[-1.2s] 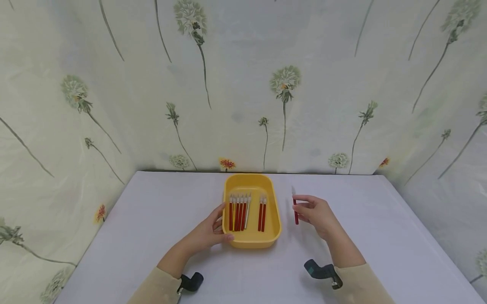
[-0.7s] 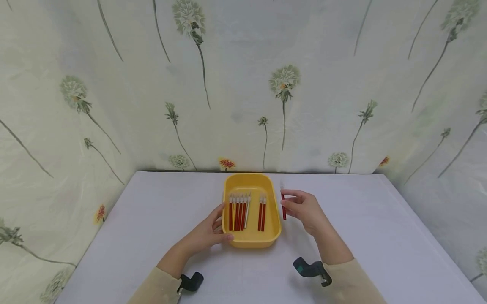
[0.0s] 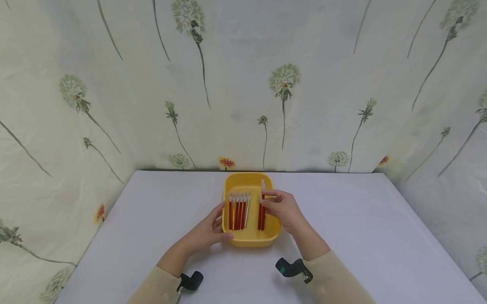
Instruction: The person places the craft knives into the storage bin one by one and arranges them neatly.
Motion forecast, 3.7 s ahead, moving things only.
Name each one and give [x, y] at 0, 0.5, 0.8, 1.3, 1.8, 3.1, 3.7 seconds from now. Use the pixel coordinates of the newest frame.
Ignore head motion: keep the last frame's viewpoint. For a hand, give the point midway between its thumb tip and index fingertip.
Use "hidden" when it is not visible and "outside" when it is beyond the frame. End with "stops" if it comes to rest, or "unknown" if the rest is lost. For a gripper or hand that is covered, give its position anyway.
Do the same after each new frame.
red craft knife with clear cap: [263, 199] [253, 203] [250, 205] [250, 207] [251, 207] [252, 212] [252, 213]
right hand: [270, 195] [260, 198] [258, 200] [258, 202] [258, 202] [258, 202] [265, 198]

